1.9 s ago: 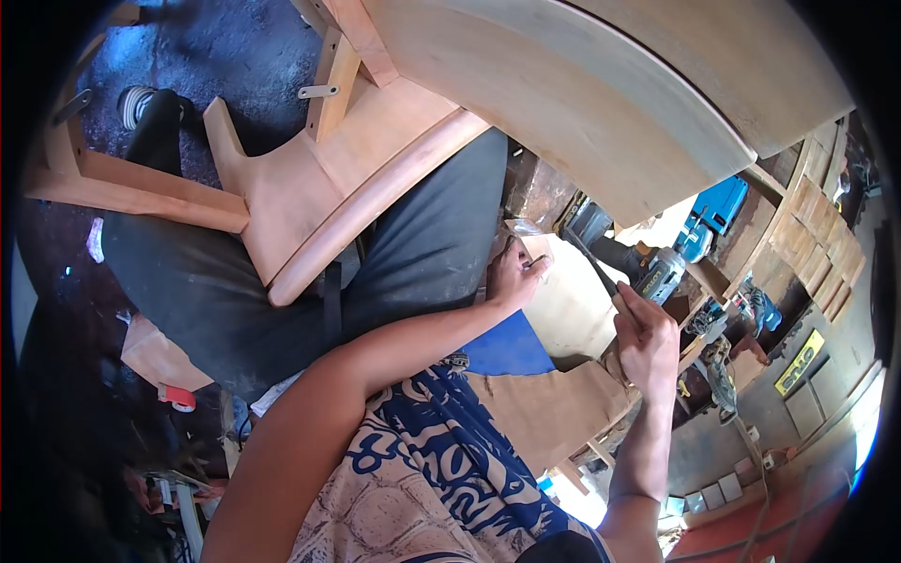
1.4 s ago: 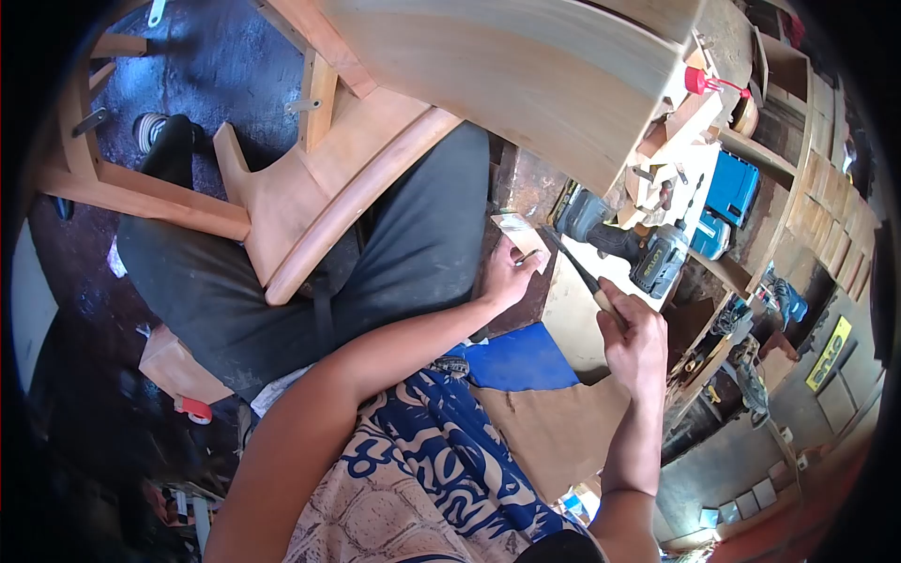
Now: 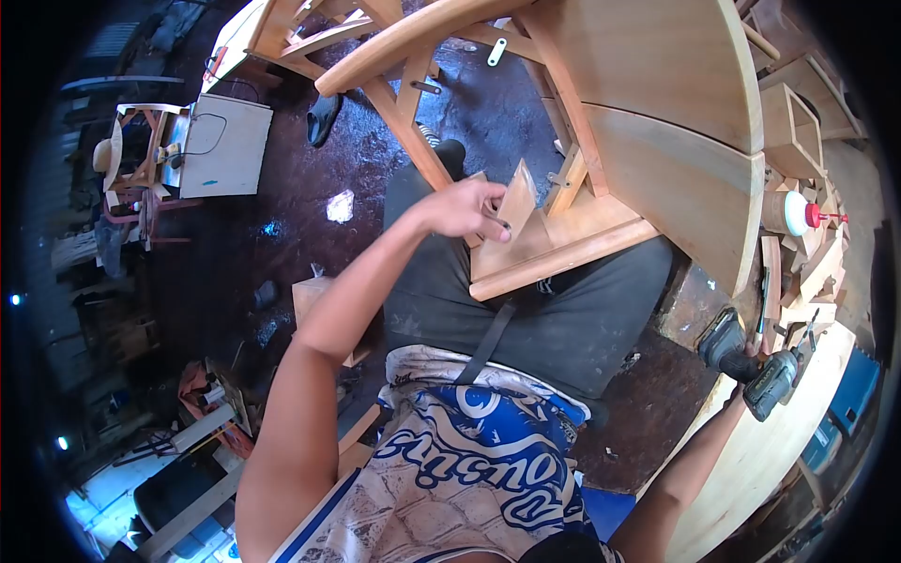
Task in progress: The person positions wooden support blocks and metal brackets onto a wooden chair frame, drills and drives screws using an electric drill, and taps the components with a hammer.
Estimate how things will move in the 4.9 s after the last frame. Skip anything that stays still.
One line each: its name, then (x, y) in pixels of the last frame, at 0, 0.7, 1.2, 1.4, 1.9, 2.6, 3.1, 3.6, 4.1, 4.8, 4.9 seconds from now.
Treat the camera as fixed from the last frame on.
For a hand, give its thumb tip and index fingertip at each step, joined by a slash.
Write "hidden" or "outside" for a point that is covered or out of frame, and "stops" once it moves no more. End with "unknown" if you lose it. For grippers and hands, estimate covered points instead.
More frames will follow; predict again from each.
wooden corner block with metal bracket: (515, 204) (508, 202) (505, 208) (505, 210) (502, 212) stops
left hand: (507, 239)/(517, 212) (489, 208)/(503, 200) (490, 213)/(504, 209) (488, 214)/(505, 206) (486, 215)/(507, 207) (486, 218)/(507, 209) (485, 220)/(506, 211) (485, 221)/(506, 213) (469, 207)/(479, 197) stops
right hand: (756, 342)/(765, 334) (668, 411)/(671, 403) (584, 238)/(582, 228) (545, 205)/(545, 196) (539, 214)/(532, 210) (533, 221)/(532, 215) (539, 218)/(529, 213) (536, 221)/(528, 210) (539, 218)/(529, 211) (536, 211)/(537, 214) (536, 212)/(536, 214)

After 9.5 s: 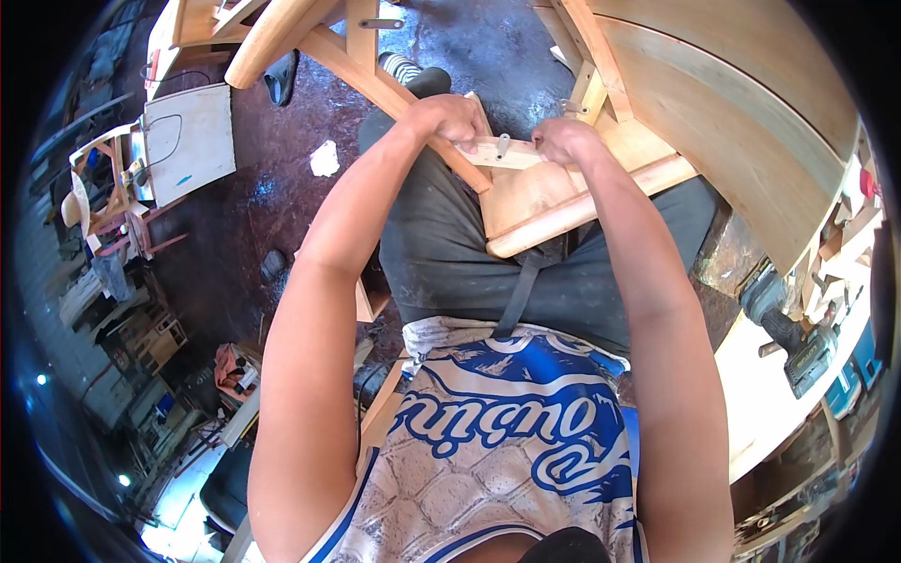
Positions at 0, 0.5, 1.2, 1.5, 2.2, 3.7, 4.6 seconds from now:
wooden corner block with metal bracket: (503, 153) (502, 154) (519, 155) stops
left hand: (467, 151)/(478, 136) (469, 155)/(479, 138) (507, 167)/(512, 140) (513, 179)/(515, 155) (520, 160)/(511, 144) stops
right hand: (551, 151)/(540, 143) (552, 150)/(541, 146) (548, 154)/(543, 146) (630, 189)/(624, 165) (736, 331)/(734, 333) (789, 322)/(800, 324) (788, 322)/(800, 325)

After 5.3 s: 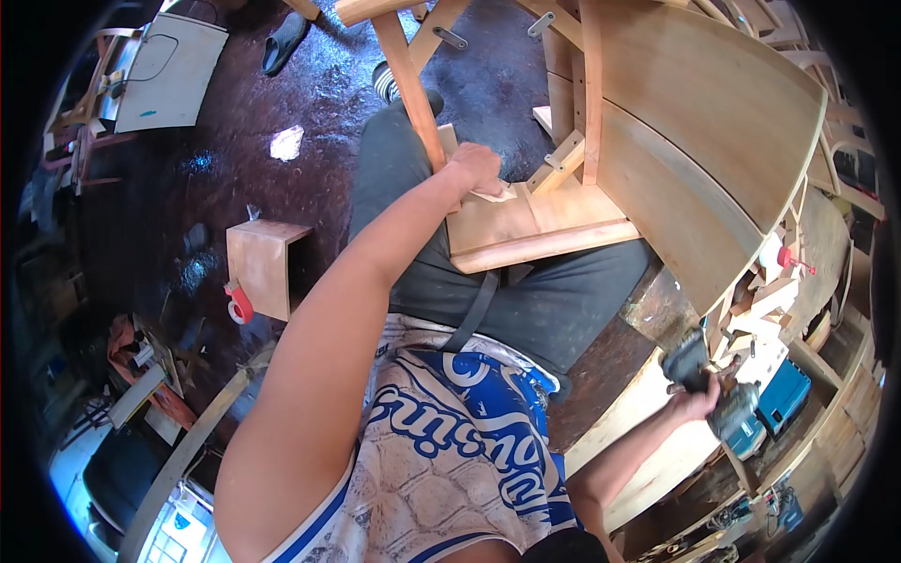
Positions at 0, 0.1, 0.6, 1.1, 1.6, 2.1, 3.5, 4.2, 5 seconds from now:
cordless drill: (710, 390) (716, 420) (633, 278) (581, 175) (565, 155) (569, 157) (573, 158) (577, 152) (575, 150)
right hand: (712, 376)/(713, 372) (719, 413)/(725, 405) (630, 303)/(637, 273) (591, 194)/(591, 186) (564, 165)/(571, 165) stops

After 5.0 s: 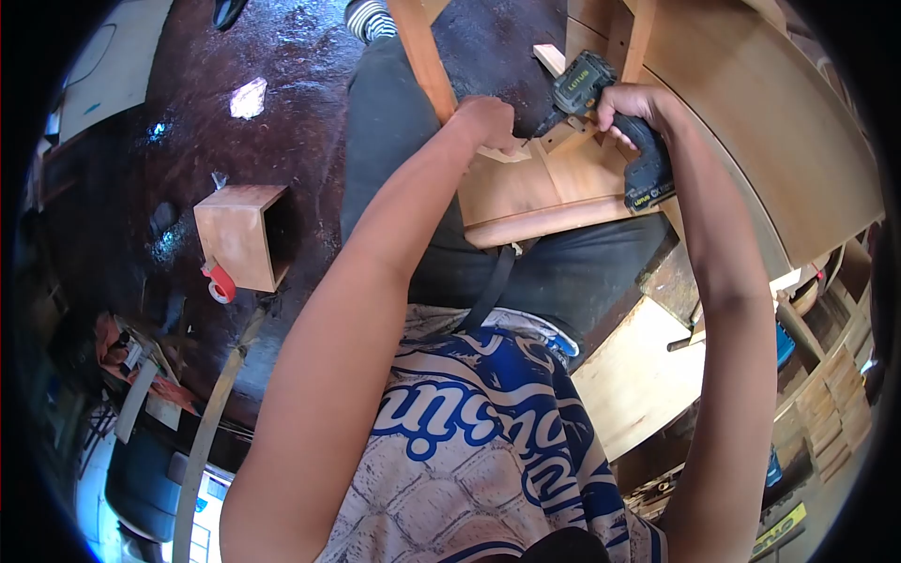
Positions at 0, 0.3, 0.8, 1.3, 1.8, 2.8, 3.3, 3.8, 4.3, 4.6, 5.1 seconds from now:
left hand: (503, 150)/(498, 138) (506, 152)/(500, 138) (507, 153)/(501, 139) (505, 153)/(500, 138) (506, 153)/(501, 138) (508, 153)/(501, 137) (506, 153)/(498, 138) (504, 156)/(495, 136) (465, 126)/(460, 113) (462, 122)/(461, 117) (465, 129)/(466, 114)
right hand: (599, 125)/(605, 127) (601, 127)/(608, 127) (597, 126)/(600, 125) (598, 130)/(599, 127) (598, 133)/(598, 130) (598, 132)/(594, 128) (599, 127)/(600, 127) (605, 120)/(608, 121) (588, 117)/(589, 119) (583, 112)/(579, 116) (582, 113)/(577, 118)

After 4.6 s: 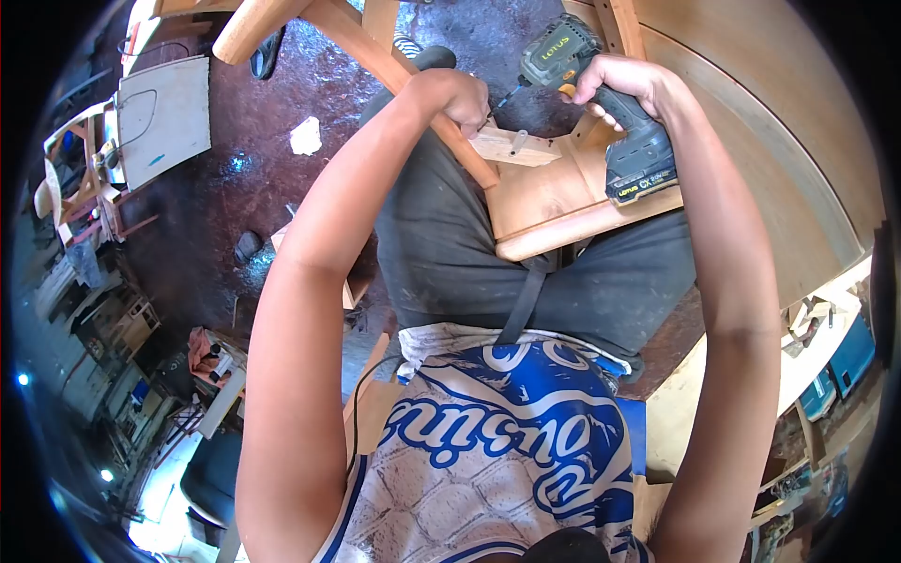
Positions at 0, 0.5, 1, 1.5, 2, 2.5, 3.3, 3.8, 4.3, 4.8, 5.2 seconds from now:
left hand: (468, 137)/(470, 131) (471, 144)/(474, 127) (471, 143)/(474, 126) (469, 141)/(469, 130) (472, 140)/(468, 128) (473, 140)/(471, 127) (601, 53)/(586, 58) (592, 40)/(570, 52) (590, 40)/(574, 51) (583, 38)/(565, 50) (583, 42)/(568, 51)
right hand: (576, 97)/(577, 103) (580, 99)/(579, 106) (580, 100)/(574, 107) (573, 103)/(571, 108) (589, 101)/(582, 108) (585, 98)/(578, 107) (573, 94)/(588, 102) (589, 103)/(606, 80) stops

